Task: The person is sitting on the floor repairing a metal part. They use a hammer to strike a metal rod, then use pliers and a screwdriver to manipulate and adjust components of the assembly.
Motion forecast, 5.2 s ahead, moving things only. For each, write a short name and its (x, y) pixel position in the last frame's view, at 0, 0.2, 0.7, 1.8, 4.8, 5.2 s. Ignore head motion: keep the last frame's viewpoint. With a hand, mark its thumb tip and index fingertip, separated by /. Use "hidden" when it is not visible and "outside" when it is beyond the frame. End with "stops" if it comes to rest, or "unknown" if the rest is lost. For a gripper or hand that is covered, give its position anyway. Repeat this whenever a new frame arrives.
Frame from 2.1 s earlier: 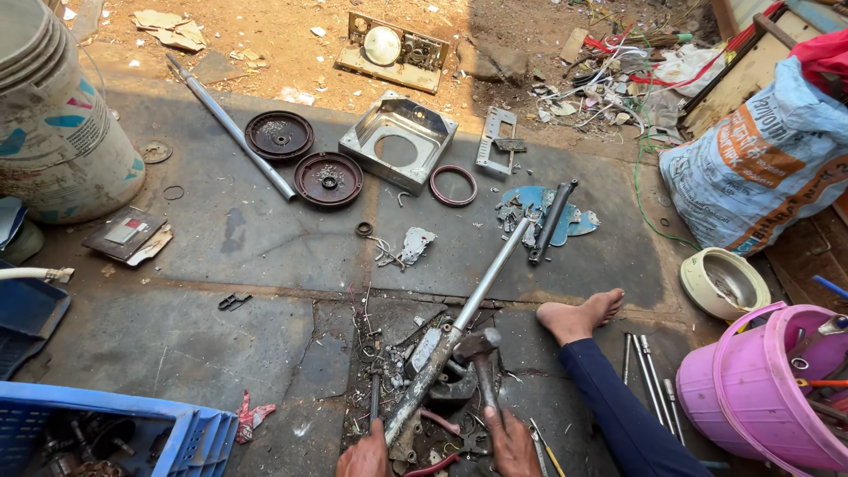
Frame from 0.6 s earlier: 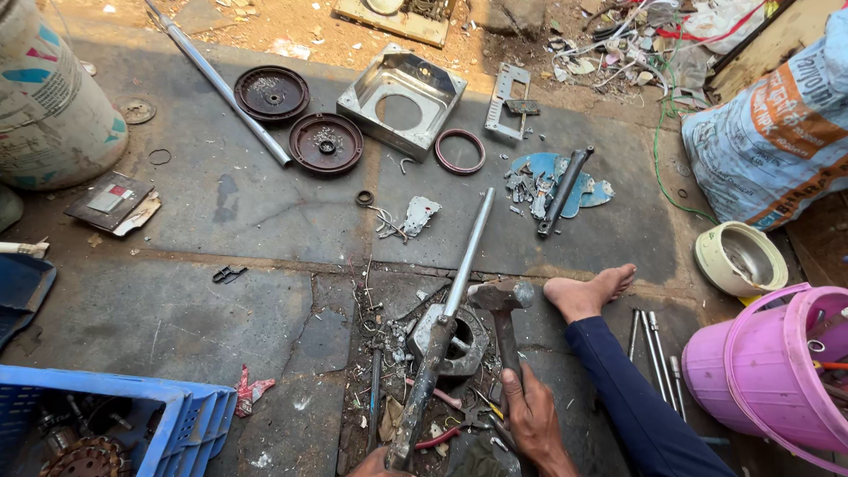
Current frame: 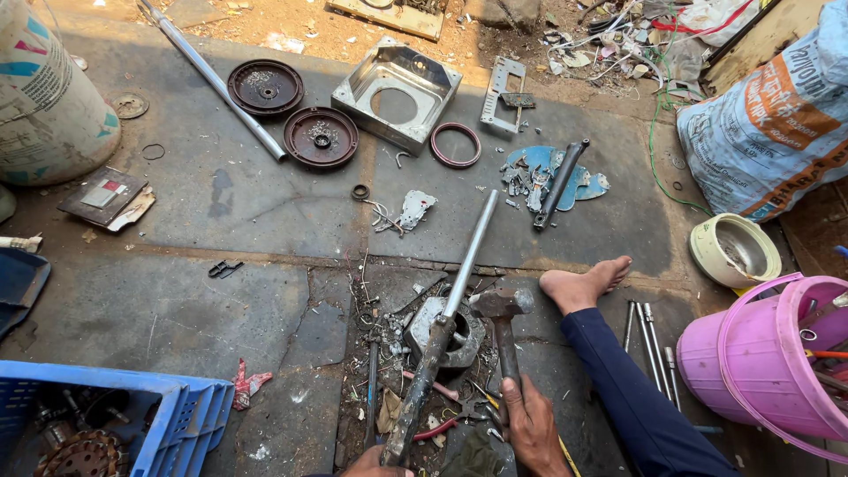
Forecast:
motorcycle fork tube with chrome rod: (443, 329) (441, 331) (432, 327) (422, 315) hidden (339, 352)
metal-handled hammer: (505, 342) (470, 361) (495, 352) (526, 406) hidden (544, 463)
left hand: (414, 467)/(410, 458) (411, 463)/(406, 455) (395, 436)/(395, 446) (367, 417)/(396, 439) (412, 321)/(394, 281) (396, 318)/(370, 329)
right hand: (509, 381)/(503, 399) (475, 388)/(476, 402) (488, 384)/(484, 399) (502, 433)/(508, 442) (424, 349)/(440, 312) (359, 353)/(382, 284)

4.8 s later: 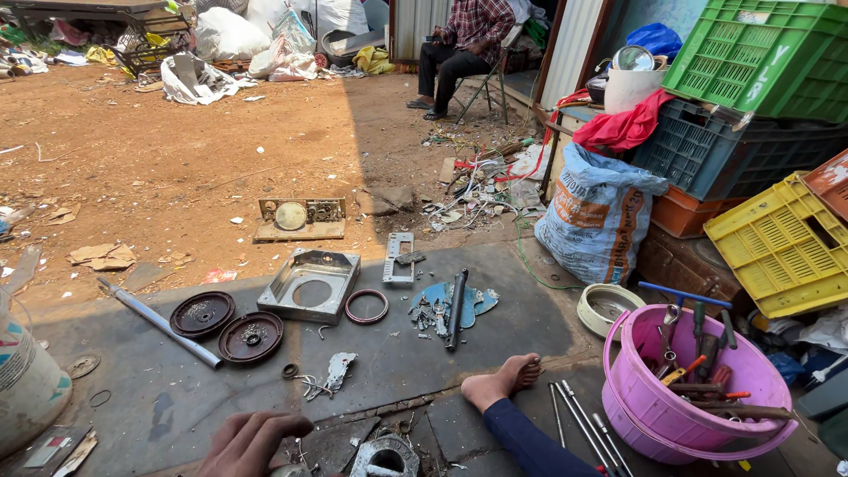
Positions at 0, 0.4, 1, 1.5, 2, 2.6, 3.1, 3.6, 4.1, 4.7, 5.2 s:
motorcycle fork tube with chrome rod: hidden (211, 461) (216, 438) (227, 414) (221, 419) (260, 439) (306, 434) outside outside outside (248, 476)
left hand: (310, 452)/(287, 422) (255, 428)/(232, 438) (216, 368)/(182, 388) (195, 329)/(187, 330) (198, 319)/(147, 319) (246, 349)/(214, 366) (337, 381)/(314, 381) outside (305, 458)/(277, 465) outside outside
right hand: outside/(375, 457) outside/(289, 434) outside outside outside outside/(426, 476) (433, 472)/(419, 459) outside outside outside/(423, 464) outside

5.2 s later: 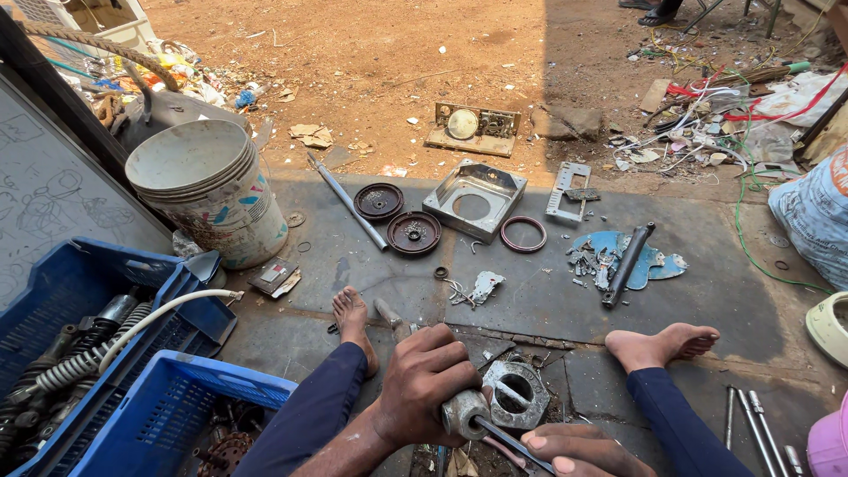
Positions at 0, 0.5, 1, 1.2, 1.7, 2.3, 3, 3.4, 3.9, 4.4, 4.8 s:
motorcycle fork tube with chrome rod: (421, 355) (417, 343) (412, 341) (413, 341) (415, 343) (417, 343) (422, 342) (431, 340) (472, 344) (475, 356) (475, 355)
L-shaped hex key: (514, 445) (525, 420) (525, 421) (538, 424) (544, 425) (538, 437) (592, 447) (612, 423) (678, 442) outside outside
left hand: (489, 395)/(467, 386) (503, 413)/(488, 379) (496, 413)/(495, 371) (500, 411)/(500, 372) (501, 414)/(500, 375) (499, 427)/(496, 383) (506, 427)/(505, 385) (549, 406)/(526, 353) (625, 419)/(603, 378) (627, 452)/(620, 412) (622, 452)/(624, 408)
right hand: outside/(556, 451) (561, 458)/(551, 422) (541, 462)/(534, 422) (559, 450)/(551, 411) (549, 428)/(560, 411) (539, 453)/(550, 431) (611, 462)/(604, 437) (619, 427)/(631, 425) (652, 428)/(668, 427) (714, 474)/outside (689, 476)/(705, 471)

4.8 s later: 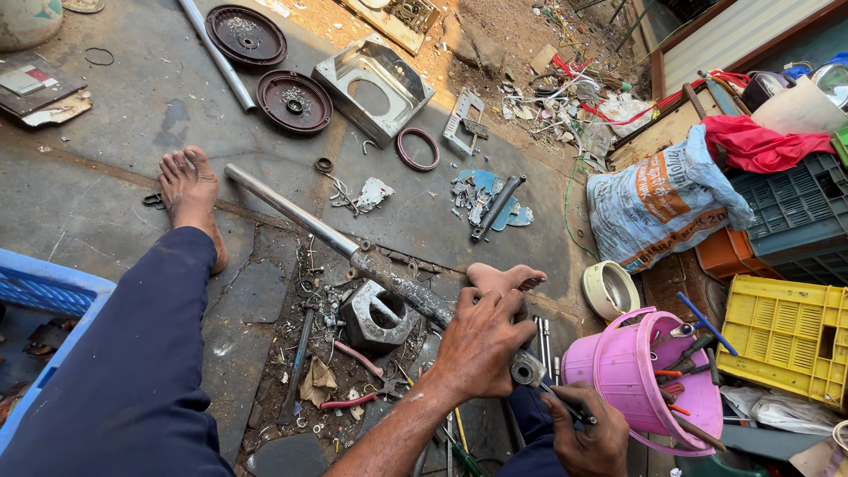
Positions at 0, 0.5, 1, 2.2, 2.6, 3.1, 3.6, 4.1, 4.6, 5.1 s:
L-shaped hex key: (566, 404) (567, 396) (552, 405) (541, 418) (541, 418) (541, 411) (536, 406) (537, 402) (533, 411) (530, 420)
left hand: (504, 375)/(520, 341) (503, 380)/(523, 343) (495, 386)/(510, 356) (487, 388)/(508, 361) (485, 391)/(510, 360) (487, 391)/(511, 358) (486, 386)/(510, 356) (486, 391)/(512, 357) (476, 390)/(506, 364) (475, 389)/(501, 365)
right hand: (550, 394)/(559, 390) (547, 388)/(549, 390) (545, 397)/(549, 386) (536, 414)/(535, 405) (538, 412)/(536, 405) (536, 412)/(541, 397) (535, 410)/(539, 399) (537, 412)/(541, 393) (533, 418)/(530, 394) (515, 412)/(530, 410)

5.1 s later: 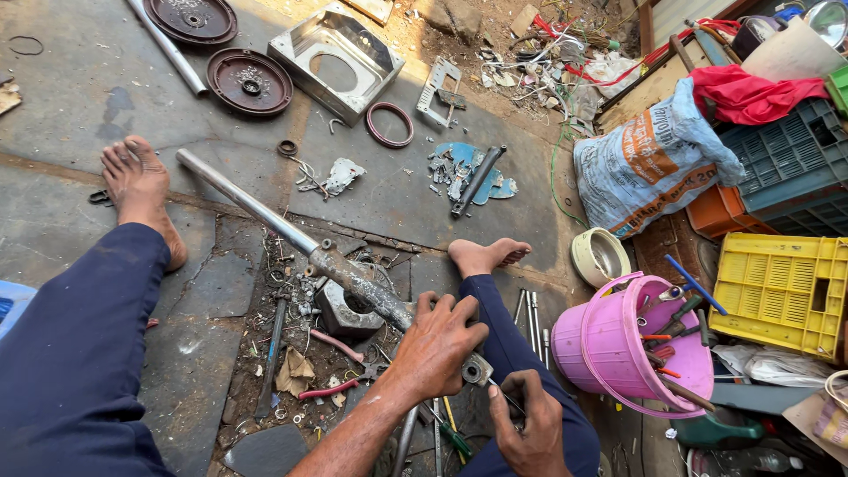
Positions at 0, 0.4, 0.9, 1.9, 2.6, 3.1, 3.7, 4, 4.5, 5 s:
L-shaped hex key: (506, 396) (501, 394) (510, 390) (517, 389) (515, 388) (514, 390) (508, 390) (509, 381) (506, 380) (488, 373)
left hand: (447, 369)/(471, 343) (444, 370)/(467, 344) (446, 365)/(470, 343) (450, 371)/(472, 341) (450, 371)/(474, 340) (451, 372)/(473, 340) (448, 372)/(473, 339) (451, 363)/(476, 331) (449, 368)/(472, 332) (446, 350)/(472, 322)
right hand: (491, 390)/(507, 386) (507, 402)/(495, 396) (506, 391)/(504, 378) (511, 379)/(504, 391) (510, 377)/(503, 387) (506, 381)/(500, 391) (495, 383)/(504, 383) (495, 376)/(502, 375) (489, 374)/(499, 371) (476, 366)/(491, 366)

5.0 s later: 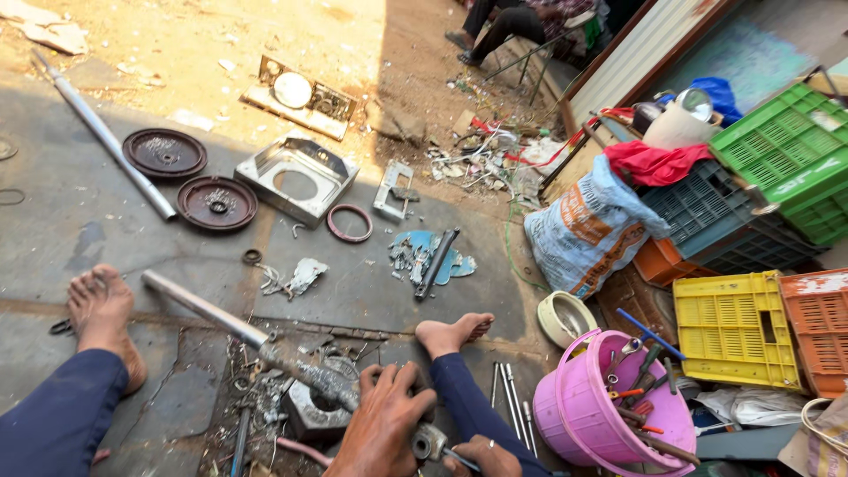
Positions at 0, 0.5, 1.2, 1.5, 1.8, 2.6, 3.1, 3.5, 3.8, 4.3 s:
motorcycle fork tube with chrome rod: (282, 356) (292, 366) (297, 379) (272, 386) (272, 380) (259, 386) (262, 389) stops
L-shaped hex key: (461, 460) (466, 472) (424, 400) (405, 397) (402, 397) (404, 426) (403, 435) stops
left hand: (408, 439)/(429, 405) (423, 458)/(425, 430) (404, 448)/(416, 413) (373, 451)/(386, 411) (360, 441)/(345, 388) (355, 434)/(328, 391) (357, 438)/(335, 392) (358, 441)/(336, 393) (360, 441)/(338, 393) (363, 435)/(333, 397)
right hand: (448, 453)/(463, 451) (459, 467)/(466, 463) (432, 406)/(424, 410) (411, 400)/(402, 404) (410, 401)/(402, 405) (409, 426)/(402, 430) (405, 432)/(402, 434) stops

